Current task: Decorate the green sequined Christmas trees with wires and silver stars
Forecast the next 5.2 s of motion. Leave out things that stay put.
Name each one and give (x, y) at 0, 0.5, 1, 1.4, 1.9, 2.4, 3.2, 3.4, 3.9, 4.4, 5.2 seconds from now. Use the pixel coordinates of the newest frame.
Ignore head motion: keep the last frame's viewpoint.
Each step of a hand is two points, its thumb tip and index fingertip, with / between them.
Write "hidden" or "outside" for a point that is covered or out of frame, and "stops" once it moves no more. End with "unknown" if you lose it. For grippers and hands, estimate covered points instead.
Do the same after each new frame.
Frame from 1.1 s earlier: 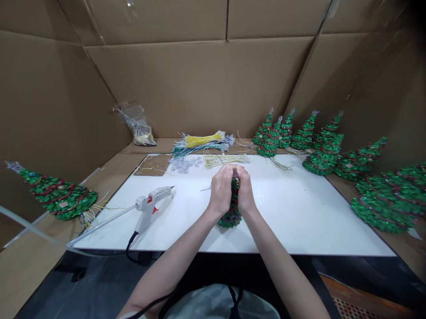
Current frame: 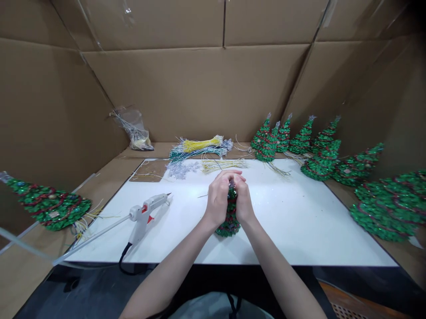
left hand: (227, 176)/(246, 181) (198, 176)/(213, 177) (209, 187)/(212, 187) (209, 187)/(213, 188) (209, 188)/(213, 190) (209, 188)/(213, 191) (209, 190)/(213, 192) (211, 191)/(215, 193) stops
right hand: (233, 176)/(224, 184) (259, 159)/(250, 172) (232, 170)/(231, 178) (226, 179)/(225, 182) (227, 166)/(227, 168) (221, 170)/(220, 173) (189, 152)/(185, 153) (203, 153)/(200, 154) (224, 152)/(225, 149) (222, 152)/(224, 149) (239, 143)/(239, 143)

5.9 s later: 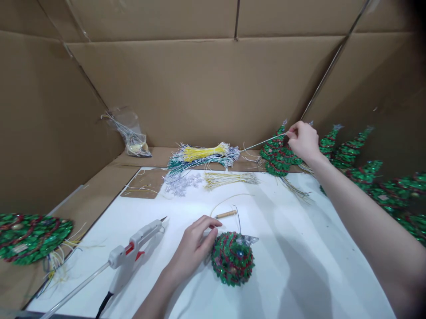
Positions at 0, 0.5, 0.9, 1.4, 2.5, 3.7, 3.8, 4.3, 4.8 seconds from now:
green and white wire pair: (265, 142) (274, 136) (261, 116) (237, 180) outside outside outside outside outside
left hand: (217, 229)/(223, 230) (218, 229)/(223, 231) (218, 230)/(223, 231) (218, 232)/(223, 233) (267, 259)/(261, 263) outside outside outside (203, 313)/(203, 314)
right hand: (288, 135)/(287, 134) (309, 129)/(308, 127) (293, 117)/(296, 117) (266, 173)/(269, 174) (276, 248)/(279, 263) (268, 316)/(270, 294) (264, 304)/(264, 277) (231, 264)/(228, 265) (335, 239)/(336, 247)

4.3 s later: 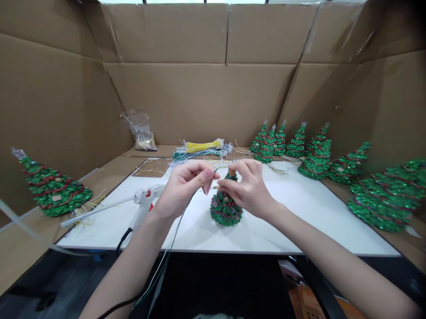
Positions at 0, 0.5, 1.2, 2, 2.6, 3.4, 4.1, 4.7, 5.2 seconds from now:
green sequined Christmas tree: (226, 205) (226, 205) (226, 205) (226, 205) (226, 205) (227, 200) (279, 192) (270, 211) (260, 209)
silver star topper: (234, 165) (234, 165) (234, 165) (234, 165) (234, 165) (234, 165) (241, 155) (223, 199) (219, 207)
green and white wire pair: (180, 220) (175, 223) (171, 222) (180, 222) (179, 222) (192, 209) (193, 208) (194, 212) (198, 209)
left hand: (217, 169)/(217, 181) (207, 172)/(206, 184) (200, 162)/(203, 172) (209, 168)/(211, 177) (207, 169)/(210, 178) (207, 169)/(208, 172) (194, 179)/(194, 173) stops
right hand: (224, 184)/(221, 186) (289, 168)/(290, 173) (297, 178)/(306, 177) (276, 185)/(282, 184) (271, 183)/(276, 184) (236, 213)/(229, 185) (269, 202)/(280, 180) (256, 216)/(254, 197) (234, 210)/(246, 196)

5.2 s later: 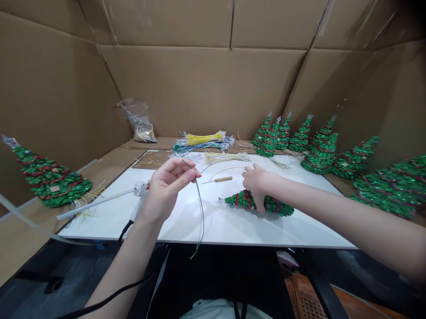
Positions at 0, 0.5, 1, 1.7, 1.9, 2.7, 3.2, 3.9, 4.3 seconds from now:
green sequined Christmas tree: (263, 202) (256, 196) (253, 185) (258, 187) stops
silver star topper: (221, 200) (222, 202) (231, 216) (234, 218) stops
green and white wire pair: (201, 202) (208, 198) (208, 197) (216, 169) (225, 166) (230, 167) (182, 230) (170, 251) (162, 263)
left hand: (196, 172)/(193, 167) (191, 162)/(184, 158) (190, 162)/(183, 158) (185, 161)/(178, 161) (191, 183)/(184, 180) (220, 180)/(222, 184) (227, 178)/(228, 182) (229, 189)/(229, 193) (225, 194)/(225, 197)
right hand: (236, 203)/(248, 189) (255, 217)/(248, 194) (247, 218)/(239, 195) (230, 190)/(236, 205) (259, 163)/(266, 179) (248, 172)/(254, 186) (243, 175)/(243, 187) (251, 163)/(251, 157) (248, 162)/(244, 170)

